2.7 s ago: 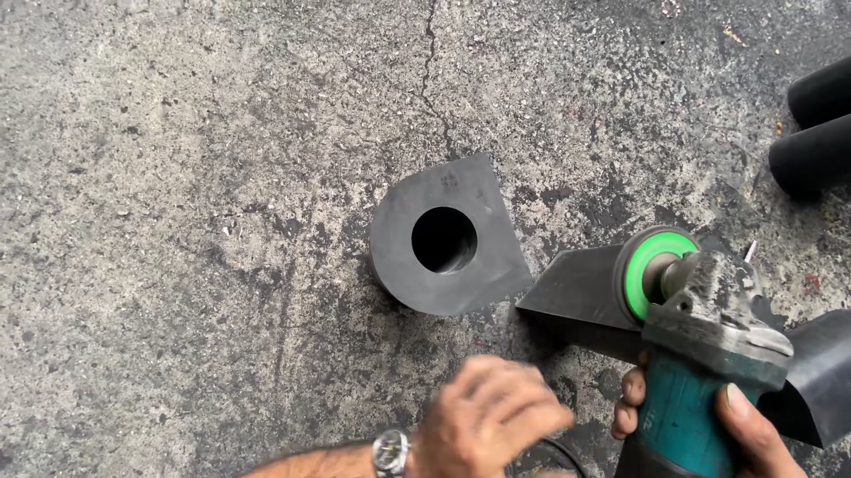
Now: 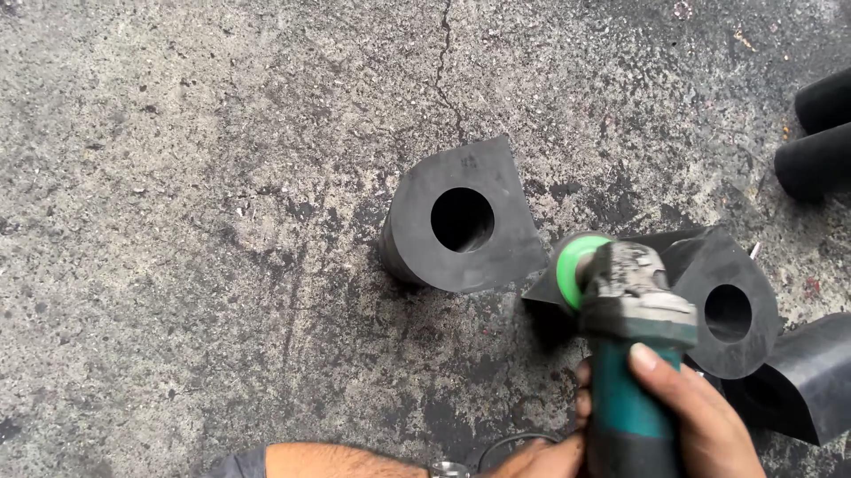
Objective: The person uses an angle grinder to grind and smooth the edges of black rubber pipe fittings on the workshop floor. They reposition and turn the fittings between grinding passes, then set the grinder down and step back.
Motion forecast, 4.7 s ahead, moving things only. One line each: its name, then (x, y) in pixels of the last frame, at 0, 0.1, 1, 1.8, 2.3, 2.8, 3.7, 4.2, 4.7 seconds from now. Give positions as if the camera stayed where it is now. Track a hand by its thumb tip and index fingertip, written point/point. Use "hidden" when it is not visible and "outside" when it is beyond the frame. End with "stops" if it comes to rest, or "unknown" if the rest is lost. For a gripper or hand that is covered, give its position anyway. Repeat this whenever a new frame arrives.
teal angle grinder with green disc: (634, 348) (677, 352) (827, 447) outside outside outside outside outside outside
black D-shaped rubber fitting: (803, 381) (803, 381) (803, 381) (803, 381) (798, 374) (724, 358) (784, 409) (826, 450) (817, 457)
right hand: (631, 362)/(588, 368) (683, 359)/(630, 347) outside/(791, 423) outside outside outside outside/(522, 473) outside outside

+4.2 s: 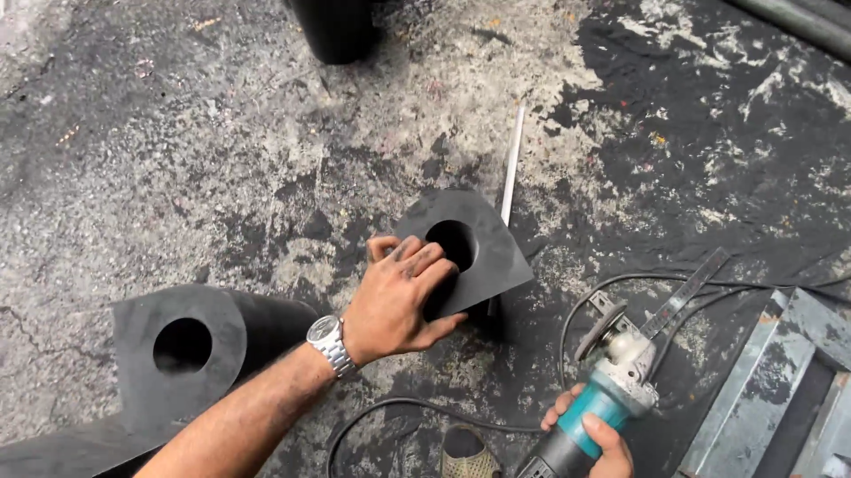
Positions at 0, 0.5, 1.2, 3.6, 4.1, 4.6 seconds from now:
teal angle grinder with green disc: (597, 402) (565, 403) (585, 410) hidden hidden (638, 470)
black D-shaped rubber fitting: (461, 255) (483, 251) (479, 257) hidden hidden (416, 306)
left hand: (459, 323)/(446, 275) (524, 262)/(506, 191) (440, 193)/(418, 173) unknown
right hand: (588, 423)/(575, 395) (558, 415)/(549, 390) (576, 424)/(560, 401) unknown

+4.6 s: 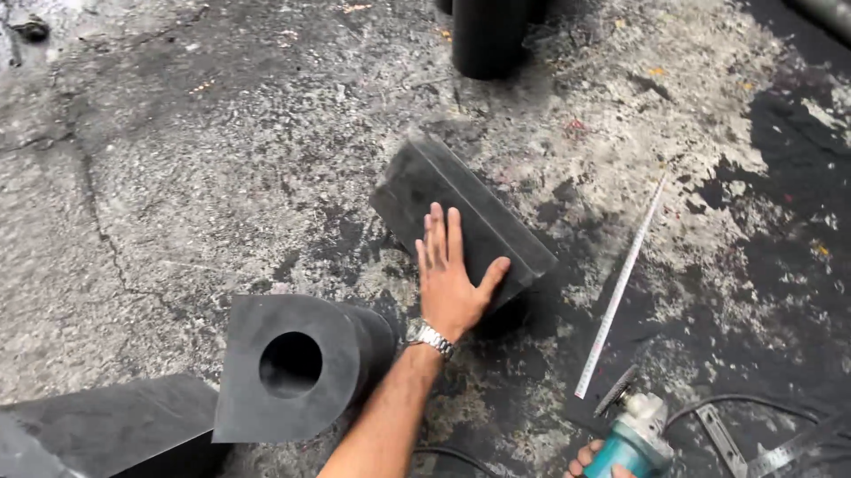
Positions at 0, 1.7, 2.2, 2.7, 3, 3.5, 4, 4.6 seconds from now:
teal angle grinder with green disc: (628, 445) (629, 422) (635, 435) (641, 451) (640, 444) (631, 441) (644, 460) (734, 445)
black D-shaped rubber fitting: (463, 219) (438, 164) (453, 218) (547, 262) (556, 246) (556, 246) (548, 237) (489, 169)
left hand: (505, 260)/(449, 209) (430, 136)/(407, 104) (432, 186)/(420, 150) (534, 224)/(534, 148) (629, 386)/(639, 306) (563, 348)/(583, 308) (532, 278)/(533, 217) (464, 97)/(433, 78)
right hand: (618, 468)/(594, 446) (591, 429)/(575, 410) unknown

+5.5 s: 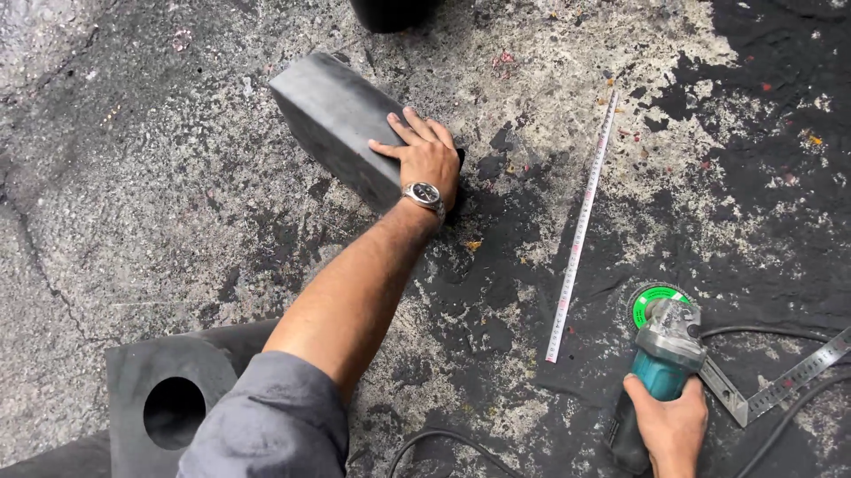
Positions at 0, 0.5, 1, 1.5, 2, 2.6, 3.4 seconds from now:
teal angle grinder with green disc: (661, 369) (646, 358) stops
black D-shaped rubber fitting: (359, 133) (362, 208) (392, 240) (441, 236) (450, 240) (403, 219) (449, 276)
left hand: (437, 148)/(422, 113) (349, 189)/(346, 148) (366, 197)/(359, 170) (407, 200)/(387, 188) (429, 209)/(407, 204) (380, 191)/(364, 136) (556, 304)/(559, 282)
right hand: (630, 380)/(677, 375) (550, 400)/(571, 378) (501, 374)/(509, 358) (404, 362)/(459, 291) (356, 349)/(397, 286) (447, 357)/(475, 307) (514, 400)/(547, 335)

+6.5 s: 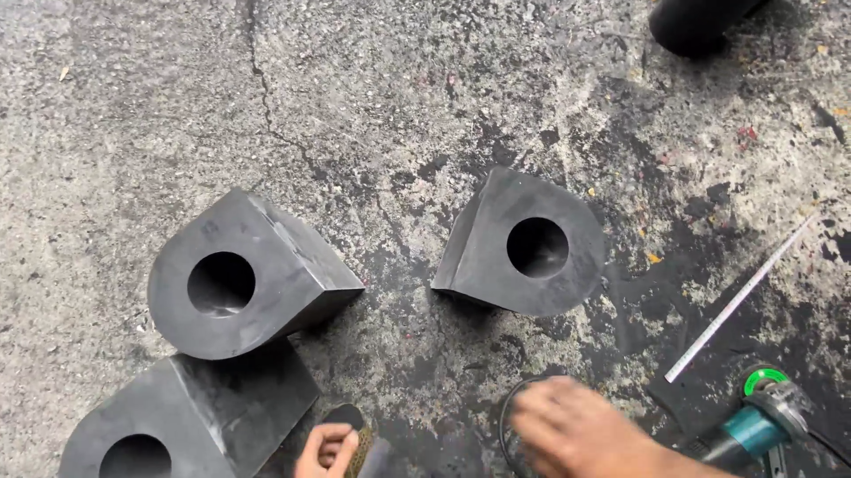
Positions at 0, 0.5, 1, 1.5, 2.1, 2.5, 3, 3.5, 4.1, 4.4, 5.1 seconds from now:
teal angle grinder with green disc: (754, 425) (747, 421) (760, 409) (744, 396) (585, 455) (501, 463) (422, 372) (478, 352) (432, 325) (428, 322) (477, 313)
black D-shaped rubber fitting: (521, 243) (533, 255) (545, 248) (512, 249) (491, 257) stops
left hand: (353, 438)/(346, 434) (531, 332)/(542, 272) (561, 378)/(573, 324) (551, 297)/(562, 246) outside outside outside/(405, 471) (446, 463)/(434, 459) (423, 431)/(434, 432) (423, 432)/(434, 432) (453, 419)/(451, 423)
right hand: (540, 456)/(523, 424) (708, 420)/(739, 451) (738, 392)/(764, 385) (737, 417)/(718, 387) (584, 464)/(563, 448) outside/(481, 477) (378, 401)/(413, 393) (429, 374)/(451, 379) (403, 367)/(434, 356) (399, 354)/(431, 347) (434, 346)/(463, 345)

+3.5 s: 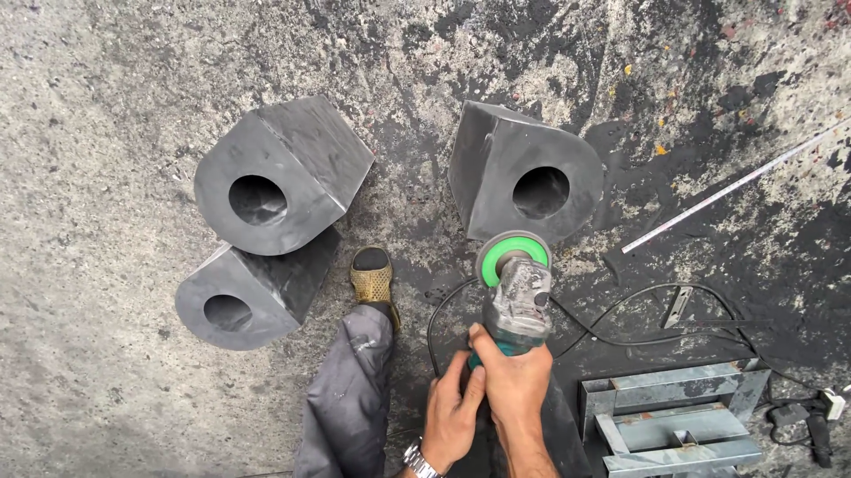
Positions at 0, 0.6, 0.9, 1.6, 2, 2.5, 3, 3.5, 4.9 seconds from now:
teal angle grinder with green disc: (512, 325) (483, 312) (480, 311) (520, 309) (512, 308) (483, 317) (520, 320) (547, 316) (511, 316)
left hand: (474, 370)/(462, 351) (464, 362)/(466, 344) (463, 362)/(465, 344) (485, 358)/(478, 340) (480, 356)/(476, 342) (466, 370)/(475, 350) (482, 370)/(479, 347) (495, 356)/(489, 347) (479, 361)/(487, 347)
right hand: (470, 326)/(484, 321) (453, 325)/(475, 310) (451, 319)/(474, 306) (478, 315)/(499, 306) (471, 314)/(491, 304) (456, 332)/(482, 316) (477, 329)/(497, 314) (494, 322)/(509, 313) (473, 327)/(497, 313)

